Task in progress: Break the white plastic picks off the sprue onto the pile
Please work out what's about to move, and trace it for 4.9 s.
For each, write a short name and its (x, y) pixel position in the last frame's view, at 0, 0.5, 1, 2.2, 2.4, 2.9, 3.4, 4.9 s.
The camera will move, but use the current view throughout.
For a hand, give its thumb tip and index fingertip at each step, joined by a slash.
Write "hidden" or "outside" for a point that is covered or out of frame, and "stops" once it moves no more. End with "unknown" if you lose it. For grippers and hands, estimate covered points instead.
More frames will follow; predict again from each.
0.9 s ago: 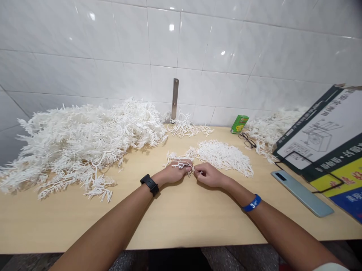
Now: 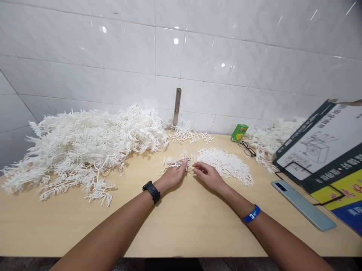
white plastic sprue with picks: (178, 163) (183, 165) (182, 163) (178, 159) (182, 160) (180, 164) (172, 158) (177, 159)
left hand: (186, 160)/(190, 168) (185, 159)/(190, 159) (185, 158)/(189, 173) (185, 156)/(189, 155) (187, 158)/(192, 159) (185, 160)/(184, 168) (177, 151)/(180, 157) (179, 151)/(183, 158)
right hand: (194, 170)/(192, 167) (184, 165)/(185, 172) (186, 167)/(186, 176) (207, 157)/(202, 152) (189, 163)/(185, 164) (186, 168)/(186, 174) (192, 165)/(192, 172) (202, 158)/(204, 165)

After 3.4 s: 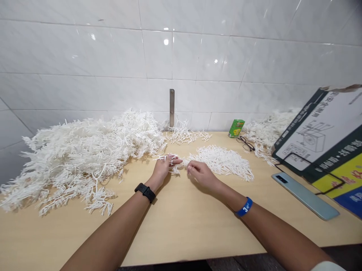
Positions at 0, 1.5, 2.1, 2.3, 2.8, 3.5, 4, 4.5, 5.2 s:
white plastic sprue with picks: (171, 161) (176, 162) (181, 164) (176, 163) (167, 154) (170, 146) hidden hidden hidden
branched white plastic sprue with pick clusters: hidden hidden hidden hidden hidden hidden (157, 157) (165, 161) (187, 166)
left hand: (175, 154)/(178, 159) (177, 154)/(182, 160) (189, 162)/(195, 159) (185, 161)/(191, 157) (170, 150)/(176, 153) (165, 145)/(176, 143) (140, 140)/(152, 141) (160, 146)/(143, 139) (190, 166)/(190, 168)
right hand: (191, 167)/(192, 174) (201, 158)/(203, 165) (183, 168)/(181, 174) (184, 171)/(188, 178) (200, 162)/(197, 163) (184, 174)/(182, 158) (192, 165)/(193, 171) (197, 158)/(196, 158) (190, 165)/(189, 164)

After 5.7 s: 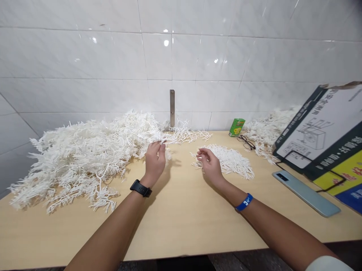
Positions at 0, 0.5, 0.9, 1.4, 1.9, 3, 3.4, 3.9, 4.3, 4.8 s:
branched white plastic sprue with pick clusters: (164, 151) (167, 155) (169, 155) (170, 155) (184, 160) (181, 169) (182, 170) (180, 172) (176, 171) (181, 174)
left hand: (165, 145)/(169, 151) (162, 141)/(161, 136) (169, 146)/(174, 157) (171, 153)/(173, 158) (184, 167)/(185, 170) (188, 165)/(189, 173) (187, 163)/(188, 169) (186, 160)/(189, 164) (179, 154)/(186, 159) (188, 162)/(193, 157)
right hand: (200, 156)/(198, 152) (194, 162)/(192, 155) (196, 161)/(192, 155) (198, 159)/(195, 153) (194, 166)/(187, 161) (191, 164)/(188, 159) (190, 165)/(190, 168) (186, 172)/(187, 178) (198, 160)/(194, 161) (187, 168)/(187, 172)

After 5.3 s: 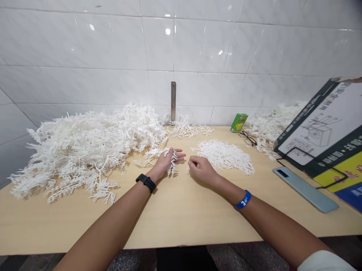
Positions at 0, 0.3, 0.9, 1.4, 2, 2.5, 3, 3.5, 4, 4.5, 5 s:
branched white plastic sprue with pick clusters: (171, 162) (178, 164) (178, 162) (181, 165) (175, 162) (180, 166) (173, 162) (180, 166) (180, 166) (181, 167) (178, 163)
left hand: (175, 145)/(183, 151) (182, 150)/(190, 149) (180, 148)/(185, 154) (184, 152)/(191, 149) (177, 146)/(185, 151) (186, 153)/(194, 153) (175, 145)/(184, 150) (183, 151)/(192, 148) (184, 150)/(191, 154) (184, 150)/(190, 150) (176, 146)/(185, 153)
right hand: (192, 162)/(195, 168) (192, 157)/(190, 156) (186, 165)/(191, 173) (186, 161)/(183, 161) (191, 159)/(191, 165) (184, 164)/(184, 167) (191, 158)/(192, 164) (182, 166)/(182, 168) (185, 164)/(185, 169) (186, 163)/(182, 162) (188, 167)/(188, 170)

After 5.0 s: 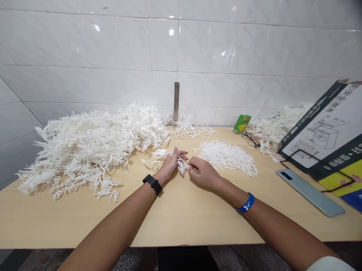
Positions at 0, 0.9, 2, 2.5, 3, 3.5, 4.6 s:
left hand: (179, 147)/(188, 153) (197, 167)/(189, 175) (180, 147)/(187, 153) (187, 151)/(192, 154) (190, 156)/(189, 164) (193, 162)/(186, 168) (194, 165)/(192, 168)
right hand: (190, 168)/(191, 171) (208, 151)/(210, 155) (189, 168)/(193, 176) (188, 164)/(185, 162) (193, 163)/(196, 167) (211, 149)/(210, 152) (191, 162)/(193, 166)

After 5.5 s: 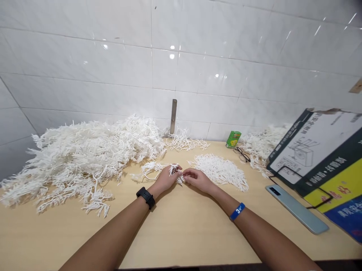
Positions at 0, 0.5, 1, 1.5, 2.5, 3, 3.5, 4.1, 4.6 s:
branched white plastic sprue with pick clusters: (176, 173) (178, 177) (185, 184) (155, 181) (143, 176) (155, 167) (166, 159) (167, 161) (165, 167)
left hand: (181, 173)/(182, 172) (183, 179)/(185, 177) (182, 183)/(185, 182) (191, 195)/(190, 184) (162, 192)/(168, 174) unknown
right hand: (183, 179)/(182, 177) (183, 179)/(187, 180) (193, 171)/(195, 178) (156, 211)/(145, 197) (153, 200)/(142, 186) (156, 187)/(152, 169) (166, 174)/(159, 161) (172, 163)/(170, 164) (169, 168)/(173, 174)

